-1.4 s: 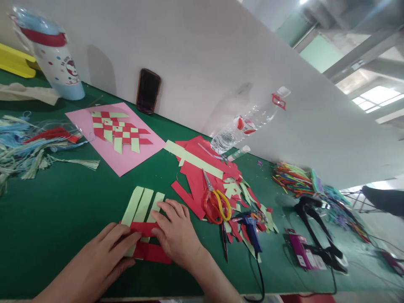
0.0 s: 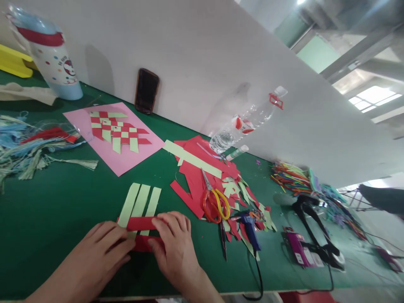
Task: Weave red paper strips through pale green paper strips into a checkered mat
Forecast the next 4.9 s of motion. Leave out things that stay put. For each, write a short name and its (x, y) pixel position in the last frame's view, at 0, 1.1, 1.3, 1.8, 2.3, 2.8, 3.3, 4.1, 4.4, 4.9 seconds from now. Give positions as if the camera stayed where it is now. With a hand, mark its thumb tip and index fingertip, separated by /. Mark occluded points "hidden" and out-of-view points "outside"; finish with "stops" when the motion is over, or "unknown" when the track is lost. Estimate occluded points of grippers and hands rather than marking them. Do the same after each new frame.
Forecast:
left hand: (127, 246)/(138, 245) (123, 252)/(128, 236) (115, 249)/(116, 227) (120, 244)/(122, 221) (123, 239)/(134, 214) (121, 238)/(134, 214) (125, 241)/(146, 222) (126, 235)/(141, 220) (128, 235)/(141, 220) (122, 228)/(130, 224)
right hand: (149, 237)/(151, 222) (150, 236)/(152, 222) (132, 239)/(137, 219) (126, 243)/(132, 221) (125, 241)/(133, 225) (137, 244)/(143, 224) (140, 245)/(144, 230) (157, 228)/(157, 215) (158, 228)/(158, 219) (127, 258)/(131, 232)

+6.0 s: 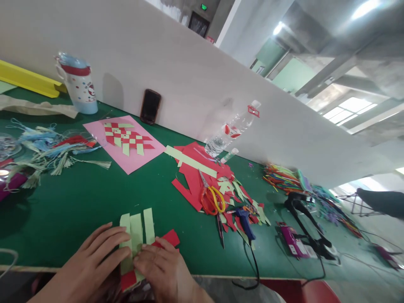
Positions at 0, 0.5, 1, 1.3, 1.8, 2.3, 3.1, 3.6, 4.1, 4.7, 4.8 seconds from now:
red and pale green woven paper mat: (140, 248) (159, 210) (158, 197) (160, 193) (151, 164) (135, 209) (140, 211) (138, 212) (137, 214) (140, 212) (139, 212)
right hand: (141, 270)/(130, 265) (163, 206)/(154, 205) (164, 197)/(161, 190) (165, 186)/(165, 189) (159, 169)/(150, 169) (134, 245)/(142, 215) (156, 204)/(154, 191) (157, 193)/(155, 187) (166, 197)/(165, 199) (156, 219)/(159, 215) (157, 219)/(159, 215)

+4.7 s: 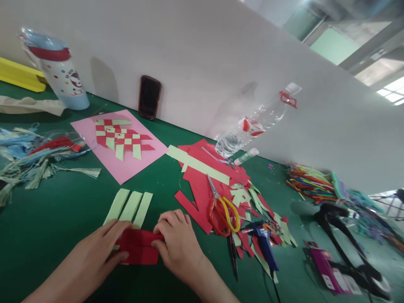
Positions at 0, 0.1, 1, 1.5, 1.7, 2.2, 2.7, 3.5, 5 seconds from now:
left hand: (121, 244)/(132, 229) (122, 243)/(133, 228) (116, 247)/(130, 241) (116, 251)/(128, 242) (118, 255)/(128, 242) (112, 262)/(133, 240) (119, 258)/(135, 233) (125, 240)/(135, 236) (119, 243)/(132, 242)
right hand: (152, 241)/(155, 236) (153, 241)/(155, 237) (146, 206)/(147, 194) (147, 208)/(142, 202) (146, 213)/(142, 212) (144, 212)/(145, 210) (153, 209)/(148, 208) (149, 209)/(145, 211) (142, 225)/(142, 222)

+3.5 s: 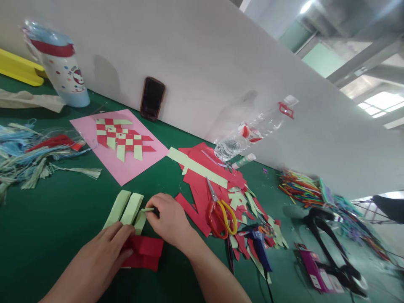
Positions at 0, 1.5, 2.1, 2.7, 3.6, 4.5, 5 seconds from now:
red and pale green woven paper mat: (133, 236) (132, 239) (129, 243) (132, 240) (132, 240) (133, 236) (132, 234)
left hand: (126, 243)/(135, 239) (120, 246)/(132, 244) (112, 251)/(122, 249) (119, 247)/(137, 235) (121, 236)/(129, 237) (123, 243)/(130, 245) (123, 258)/(132, 244)
right hand: (150, 211)/(147, 213) (145, 228)/(144, 225) (143, 280)/(142, 285) (137, 279)/(138, 290) outside (146, 211)/(146, 190) (145, 251)/(146, 232)

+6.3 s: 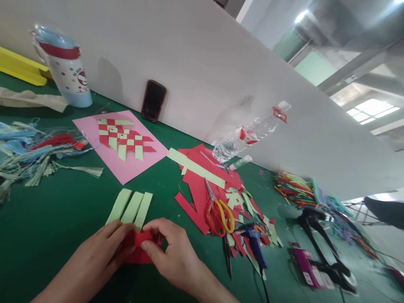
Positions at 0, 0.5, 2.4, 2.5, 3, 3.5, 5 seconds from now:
left hand: (126, 242)/(137, 233) (112, 247)/(134, 238) unknown
right hand: (143, 243)/(141, 233) (144, 207)/(147, 197) (144, 272)/(141, 274) (149, 240)/(146, 242) (152, 203)/(151, 192) (140, 265)/(144, 252) (139, 258)/(142, 250)

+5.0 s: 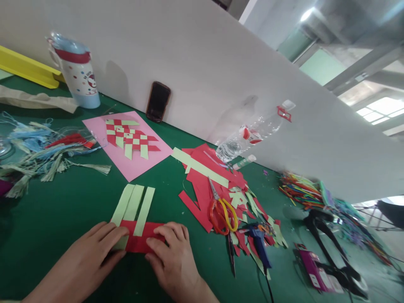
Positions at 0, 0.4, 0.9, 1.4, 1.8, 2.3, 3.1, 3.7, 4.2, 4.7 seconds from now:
left hand: (121, 245)/(129, 236) (128, 253)/(145, 236) (134, 252)/(138, 230) (133, 253)/(151, 218) (130, 256)/(150, 219) (120, 260)/(133, 248) (140, 291)/(156, 263) (140, 288)/(157, 251) (134, 285)/(152, 266) (131, 279)/(152, 264)
right hand: (145, 253)/(148, 245) (149, 247)/(153, 236) (148, 248)/(153, 237) (148, 249)/(153, 238) (147, 254)/(150, 237) (150, 253)/(151, 237) (148, 220)/(141, 210) (141, 210)/(138, 197) (135, 223)/(133, 204) (126, 222)/(124, 204)

